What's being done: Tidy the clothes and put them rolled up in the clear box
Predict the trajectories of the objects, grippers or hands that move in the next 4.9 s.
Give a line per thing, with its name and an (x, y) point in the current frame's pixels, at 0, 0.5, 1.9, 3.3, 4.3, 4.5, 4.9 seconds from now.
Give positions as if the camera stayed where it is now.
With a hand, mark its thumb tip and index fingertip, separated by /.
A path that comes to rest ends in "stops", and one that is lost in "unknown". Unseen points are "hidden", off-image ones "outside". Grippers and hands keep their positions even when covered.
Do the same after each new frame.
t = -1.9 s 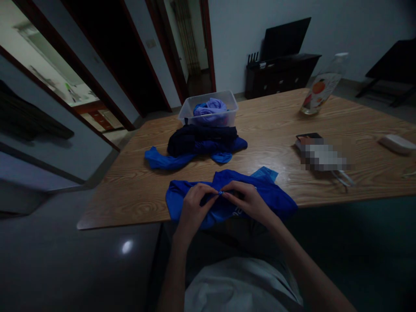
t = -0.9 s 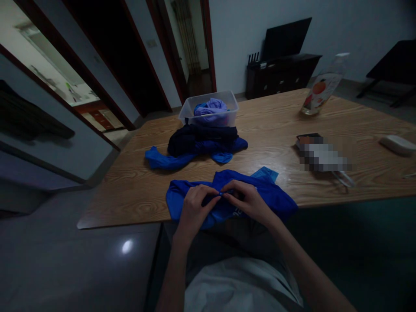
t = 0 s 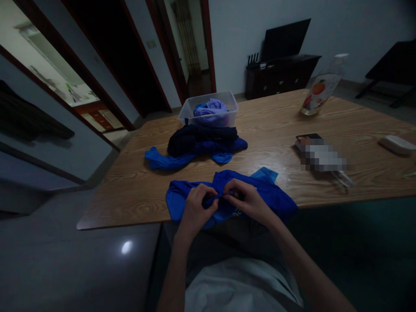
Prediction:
blue printed T-shirt: (228, 205) (228, 205) (228, 206) (225, 206) (221, 195) (221, 192) (224, 190)
left hand: (215, 198)/(216, 195) (214, 198)/(216, 195) (218, 199)/(217, 195) (218, 201)/(217, 195) (225, 146)/(224, 143) (228, 141)/(227, 141) (229, 144)/(229, 145)
right hand: (225, 197)/(226, 194) (223, 197)/(221, 194) (224, 198)/(223, 196) (224, 198)/(222, 196) (226, 145)/(225, 147) (230, 141)/(229, 142) (232, 146)/(230, 145)

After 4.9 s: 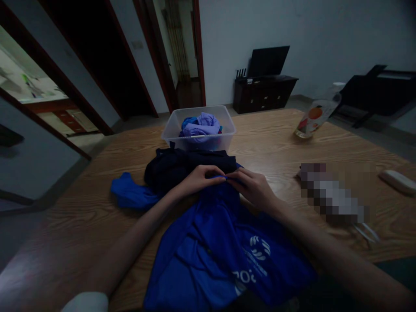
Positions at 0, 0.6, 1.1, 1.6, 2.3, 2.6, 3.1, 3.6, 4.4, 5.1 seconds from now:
left hand: (226, 180)/(226, 177) (226, 184)/(225, 180) (226, 182)/(226, 180) (226, 183)/(225, 179) (226, 184)/(224, 179) (226, 185)/(224, 180) (225, 181)/(225, 183) (224, 185)/(225, 180) (212, 186)/(227, 180) (224, 188)/(226, 183)

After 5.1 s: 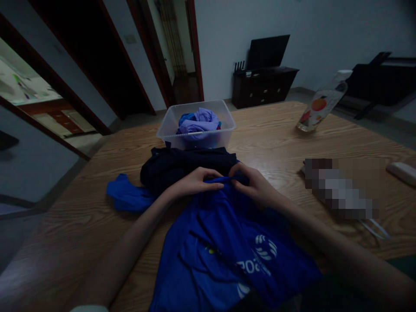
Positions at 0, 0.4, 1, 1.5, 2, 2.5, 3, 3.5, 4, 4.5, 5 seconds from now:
left hand: (224, 187)/(226, 181) (225, 185)/(226, 183) (225, 190)/(226, 183) (226, 188)/(223, 188) (221, 191)/(227, 186) (225, 187)/(227, 187) (225, 192)/(226, 189) (224, 192)/(227, 185) (224, 184)/(223, 189) stops
right hand: (236, 182)/(231, 178) (235, 183)/(231, 181) (231, 185)/(229, 181) (232, 186)/(229, 182) (229, 187)/(227, 185) (232, 187)/(229, 183) (228, 188)/(227, 184) (230, 185)/(228, 182) (232, 183)/(230, 180) stops

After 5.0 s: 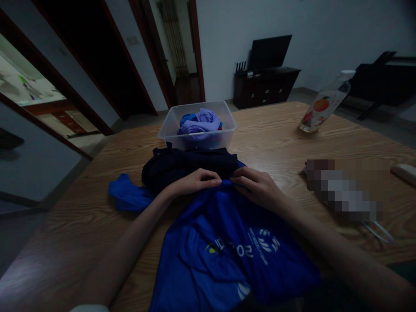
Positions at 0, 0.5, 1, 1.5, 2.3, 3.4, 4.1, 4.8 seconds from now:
left hand: (223, 185)/(223, 188) (223, 190)/(221, 190) (225, 195)/(225, 190) (225, 191)/(220, 191) (226, 189)/(223, 188) (226, 191)/(225, 191) (224, 191)/(224, 190) (227, 197)/(223, 192)
right hand: (236, 185)/(231, 184) (229, 191)/(226, 185) (231, 189)/(228, 185) (231, 190)/(229, 187) (231, 189)/(230, 187) (230, 189)/(229, 186) (231, 188)/(228, 189) (228, 193)/(227, 192)

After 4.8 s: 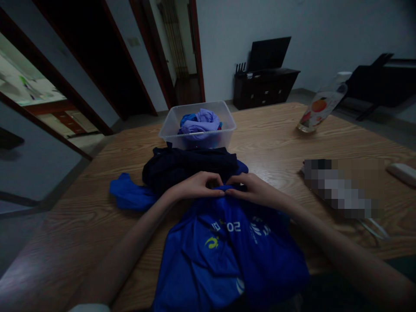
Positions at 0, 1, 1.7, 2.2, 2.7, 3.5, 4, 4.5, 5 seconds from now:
blue printed T-shirt: (228, 244) (227, 240) (227, 240) (227, 239) (227, 238) (225, 238) (221, 235) (214, 219) (210, 213)
left hand: (226, 195)/(223, 191) (224, 184)/(221, 189) (225, 189)/(221, 189) (225, 184)/(223, 190) (225, 183)/(219, 190) (225, 188)/(217, 194) (211, 189)/(211, 187) (156, 181)/(160, 180) (117, 165)/(121, 162)
right hand: (227, 192)/(226, 190) (231, 184)/(227, 180) (228, 187)/(228, 187) (230, 185)/(227, 181) (230, 186)/(228, 180) (230, 184)/(227, 179) (234, 180)/(230, 173) (234, 179)/(230, 174) (234, 174)/(232, 172)

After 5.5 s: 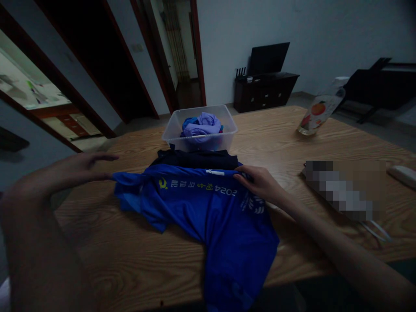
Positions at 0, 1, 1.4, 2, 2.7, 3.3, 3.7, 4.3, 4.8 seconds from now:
left hand: (125, 166)/(122, 155) (197, 177)/(204, 174) (211, 184)/(212, 176) (211, 183)/(214, 179) (208, 184)/(212, 181) (215, 186)/(219, 181) (218, 192)/(218, 183) (217, 192)/(218, 187) (214, 190)/(216, 186)
right hand: (236, 176)/(234, 176) (235, 183)/(233, 178) (238, 183)/(237, 178) (240, 188)/(237, 185) (234, 190)/(232, 185) (230, 193)/(229, 183) (230, 191)/(230, 188) (229, 194)/(230, 192) (227, 193)/(226, 188)

